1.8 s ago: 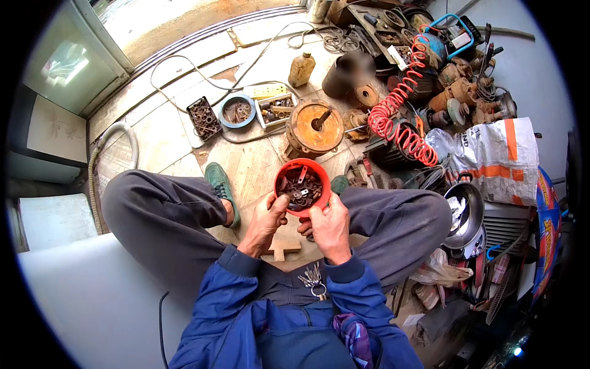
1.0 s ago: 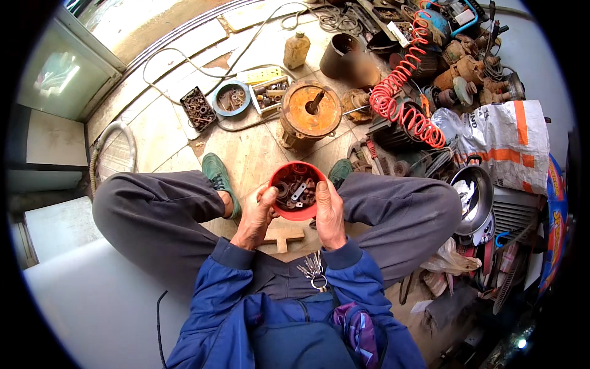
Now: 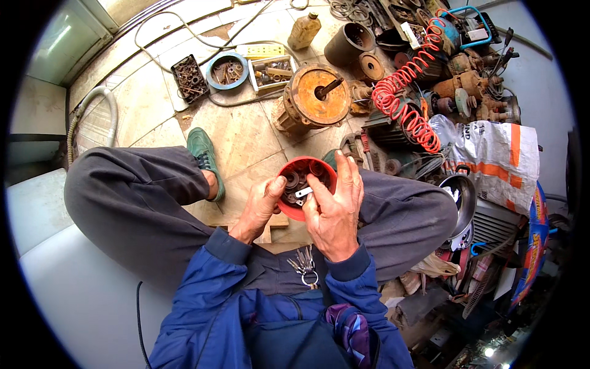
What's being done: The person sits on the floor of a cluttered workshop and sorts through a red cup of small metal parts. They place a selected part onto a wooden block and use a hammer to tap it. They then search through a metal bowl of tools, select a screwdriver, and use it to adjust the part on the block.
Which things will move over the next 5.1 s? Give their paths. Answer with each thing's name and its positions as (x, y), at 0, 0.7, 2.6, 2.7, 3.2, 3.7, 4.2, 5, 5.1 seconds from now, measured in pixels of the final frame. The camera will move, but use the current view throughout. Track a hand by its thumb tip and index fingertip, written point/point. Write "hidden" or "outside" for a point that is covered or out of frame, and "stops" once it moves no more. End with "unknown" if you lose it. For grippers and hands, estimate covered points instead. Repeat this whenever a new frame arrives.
left hand: (279, 175)/(290, 189) (279, 174)/(290, 195) (288, 176)/(294, 195) (289, 177)/(294, 195) (296, 180)/(296, 193) (289, 174)/(289, 196) (289, 177)/(293, 191) (283, 173)/(290, 191) (284, 174)/(291, 192)
right hand: (313, 199)/(315, 178) (324, 200)/(325, 187) (315, 198)/(318, 185) (312, 197)/(314, 185) (313, 192)/(314, 184) (321, 196)/(321, 189) (326, 199)/(322, 183) (338, 197)/(345, 190) (335, 197)/(341, 190)

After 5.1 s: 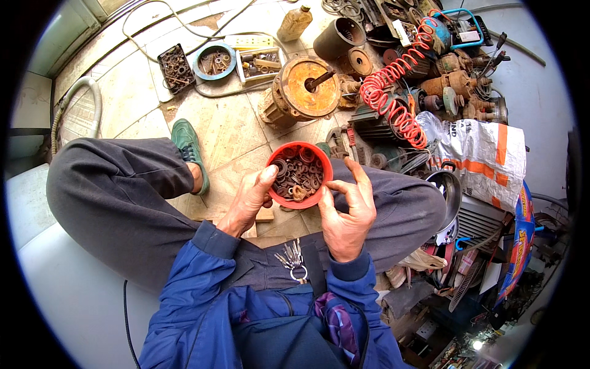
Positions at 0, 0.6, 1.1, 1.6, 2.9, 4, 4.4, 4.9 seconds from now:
red cup of small metal parts: (298, 174) (297, 180) (260, 142) (221, 117) (218, 112) stops
small metal fastener: hidden hidden hidden hidden (321, 151) (319, 148) (323, 156) (326, 166)
left hand: (272, 166)/(278, 184) (280, 170)/(282, 187) (243, 146)/(249, 163) (216, 121)/(221, 133) (316, 166)/(320, 151) (315, 164)/(314, 149) (317, 167)/(314, 152) (315, 174)/(316, 163)
right hand: (325, 190)/(332, 182) (306, 181)/(307, 181) (350, 159)/(352, 150) (362, 146)/(367, 137) (321, 150)/(315, 141) (326, 157)/(324, 142) (330, 156)/(329, 144) (333, 176)/(334, 158)

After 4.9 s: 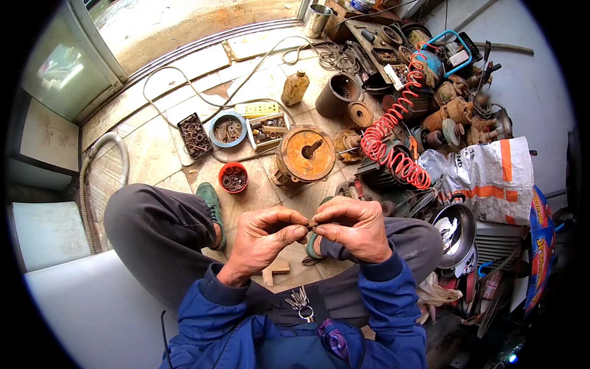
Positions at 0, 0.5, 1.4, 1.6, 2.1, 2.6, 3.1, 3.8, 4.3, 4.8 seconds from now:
left hand: (302, 231)/(304, 222) (302, 230)/(305, 222) (300, 228)/(308, 218) (306, 231)/(305, 214) (306, 231)/(301, 213) (306, 228)/(305, 217) (306, 222)/(305, 215) (256, 141)/(263, 142) (277, 143)/(287, 144) (283, 159)/(287, 157)
right hand: (318, 232)/(317, 217) (314, 234)/(313, 222) (317, 232)/(315, 218) (315, 226)/(313, 213) (313, 229)/(309, 212) (314, 228)/(310, 215) (315, 223)/(312, 215) (313, 154)/(346, 151) (311, 161)/(342, 143) (319, 164)/(340, 129)

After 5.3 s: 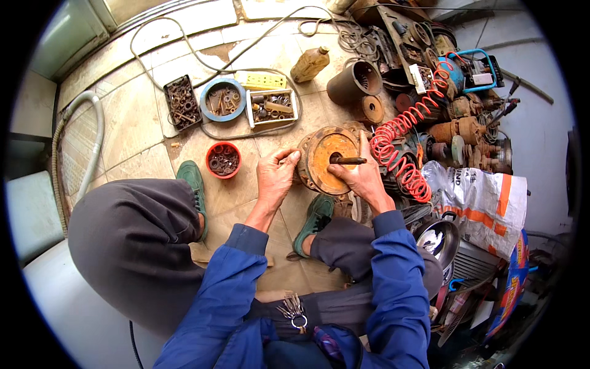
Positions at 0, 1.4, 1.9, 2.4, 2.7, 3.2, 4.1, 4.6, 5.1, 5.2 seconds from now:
left hand: (297, 153)/(298, 152) (289, 150)/(287, 145) (285, 153)/(284, 145) (288, 155)/(288, 147) (281, 152)/(283, 146) (287, 155)/(286, 147) stops
right hand: (331, 167)/(362, 132) (426, 185)/(447, 160) (426, 182)/(447, 155) (422, 183)/(442, 153) (408, 219)/(422, 205) outside/(355, 359) (377, 211)/(388, 201) (387, 210)/(401, 199) (384, 206)/(396, 196) (369, 204)/(387, 183)

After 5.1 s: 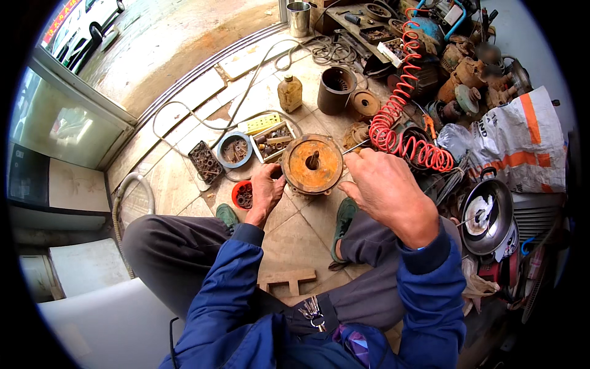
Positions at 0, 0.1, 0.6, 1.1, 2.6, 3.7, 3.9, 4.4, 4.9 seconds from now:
left hand: (286, 173)/(282, 168) (286, 172)/(281, 168) (291, 173)/(288, 168) (301, 176)/(294, 172) (288, 182)/(286, 173) (211, 131)/(210, 120) (151, 110)/(153, 102) (141, 159)/(140, 156) (142, 159)/(142, 157)
right hand: (348, 185)/(357, 172) (338, 188)/(350, 163) (289, 190)/(292, 163) (281, 194)/(286, 152) (274, 192)/(284, 157) (270, 311)/(285, 290) (396, 297)/(400, 294) (402, 274)/(412, 275) (440, 264)/(442, 267)

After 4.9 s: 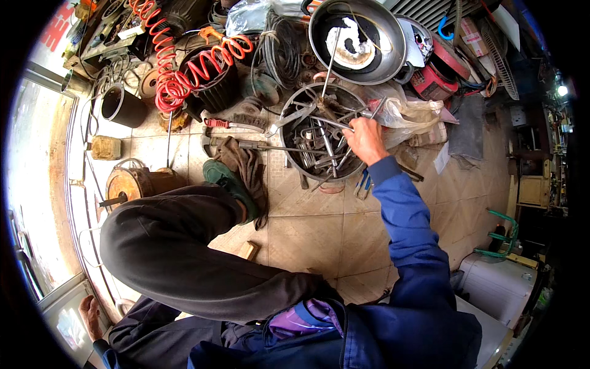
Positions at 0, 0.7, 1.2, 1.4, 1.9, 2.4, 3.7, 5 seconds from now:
long thin screwdriver: (284, 149) (284, 149) (284, 149) (284, 149) (284, 149) (284, 149) (284, 149) (293, 175)
right hand: (346, 130)/(353, 130) (359, 114)/(367, 110) (323, 151)/(321, 148) (316, 148)/(316, 145) (339, 164)/(338, 153) (337, 155)/(344, 150) (303, 150)/(302, 135) (330, 157)/(333, 150)

